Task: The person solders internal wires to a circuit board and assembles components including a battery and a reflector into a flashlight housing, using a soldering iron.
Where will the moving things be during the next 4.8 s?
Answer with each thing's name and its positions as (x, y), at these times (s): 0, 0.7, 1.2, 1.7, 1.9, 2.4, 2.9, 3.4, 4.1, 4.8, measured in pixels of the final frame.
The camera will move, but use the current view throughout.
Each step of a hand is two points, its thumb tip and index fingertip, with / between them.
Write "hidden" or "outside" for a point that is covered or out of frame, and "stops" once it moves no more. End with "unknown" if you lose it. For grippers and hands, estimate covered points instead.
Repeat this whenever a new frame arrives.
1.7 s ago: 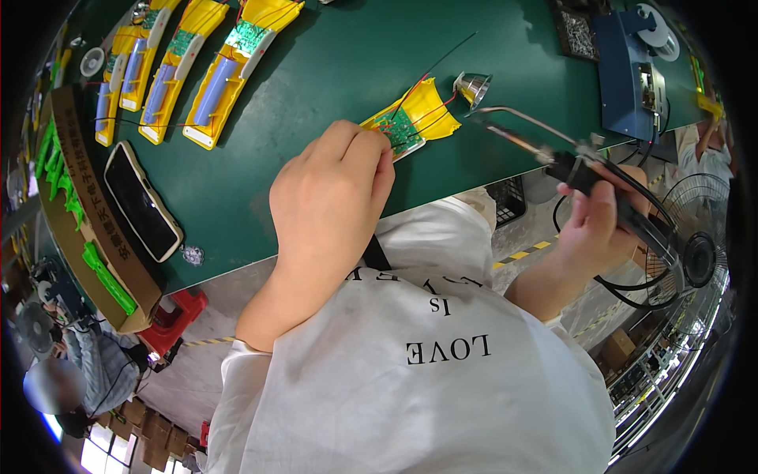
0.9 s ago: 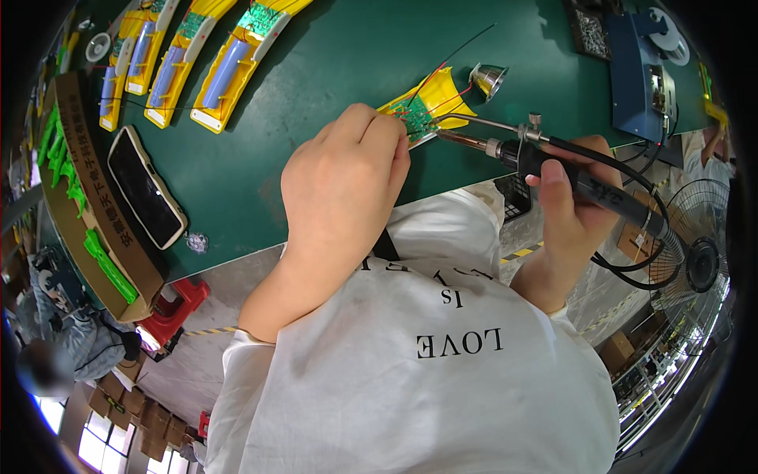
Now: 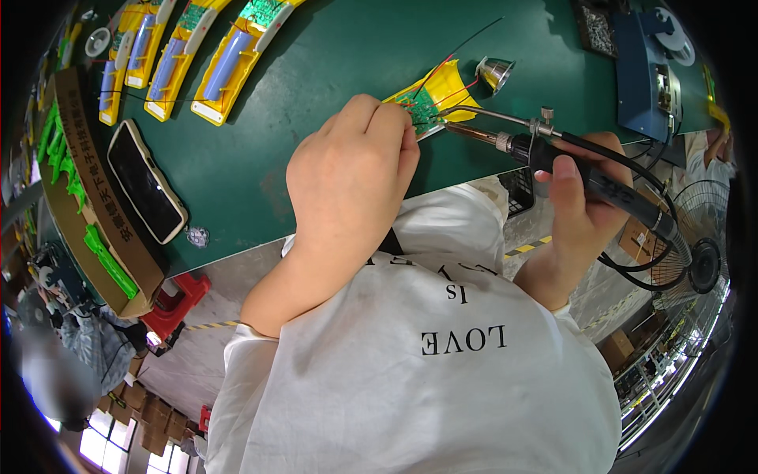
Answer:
black soldering iron with solder feed tube: (552, 160) (551, 159) (591, 154) (620, 153) (620, 128) (617, 65) (603, 59) (621, 59) (636, 76) (520, 81)
green flashlight housing half with black panel: hidden hidden hidden hidden hidden (56, 189) (97, 172) (163, 139) (384, 90) (384, 90)
yellow flashlight housing with battery, circuit board and reflector: (416, 111) (416, 111) (416, 111) (400, 121) (395, 129) (371, 143) stops
left hand: (396, 136)/(391, 133) (395, 134)/(392, 130) (397, 135)/(394, 130) (388, 159)/(366, 107) (370, 177)/(367, 120) (89, 220)/(74, 211) (99, 178)/(108, 190) (127, 166)/(122, 161) (479, 117)/(481, 86) (320, 150)/(320, 138)
right hand: (551, 157)/(560, 143) (554, 158)/(563, 144) (605, 154)/(602, 142) (639, 159)/(631, 143) (646, 139)/(635, 125) (649, 73)/(628, 54) (635, 66)/(613, 48) (652, 67)/(632, 50) (660, 88)/(647, 73) (518, 81)/(516, 64)

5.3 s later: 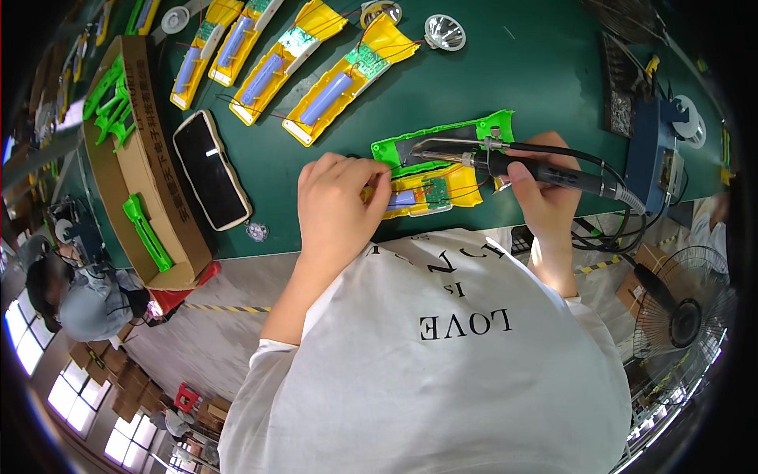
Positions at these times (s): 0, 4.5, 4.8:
black soldering iron with solder feed tube: (509, 166) (487, 167) (487, 166)
right hand: (505, 168)/(508, 153) (485, 173)/(489, 156) (486, 168)/(491, 152)

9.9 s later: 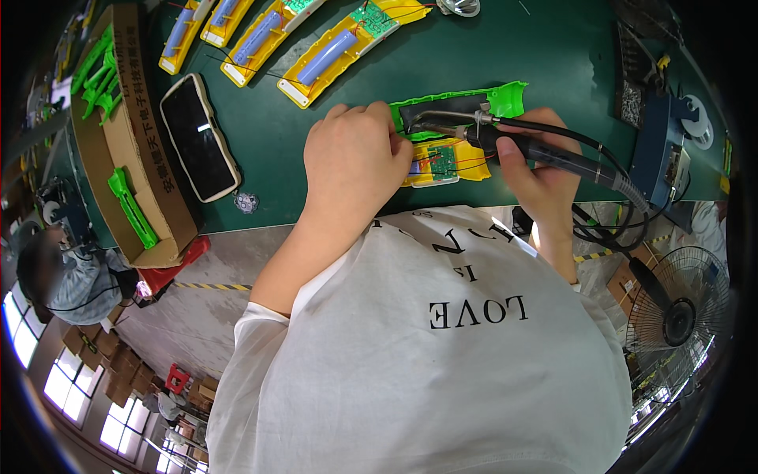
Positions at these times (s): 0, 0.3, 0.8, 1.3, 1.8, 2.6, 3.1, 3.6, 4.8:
black soldering iron with solder feed tube: (497, 140) (541, 134) (554, 128) (568, 125) (572, 133) (549, 166) (540, 165) hidden (536, 162)
green flashlight housing half with black panel: (455, 110) (455, 110) (455, 110) (460, 111) (456, 118) (437, 114) stops
right hand: (497, 140)/(502, 126) (543, 135)/(551, 120) (559, 129)/(563, 120) (577, 128)/(577, 117) (581, 135)/(585, 127) (540, 164)/(546, 156) (532, 161)/(537, 154) unknown

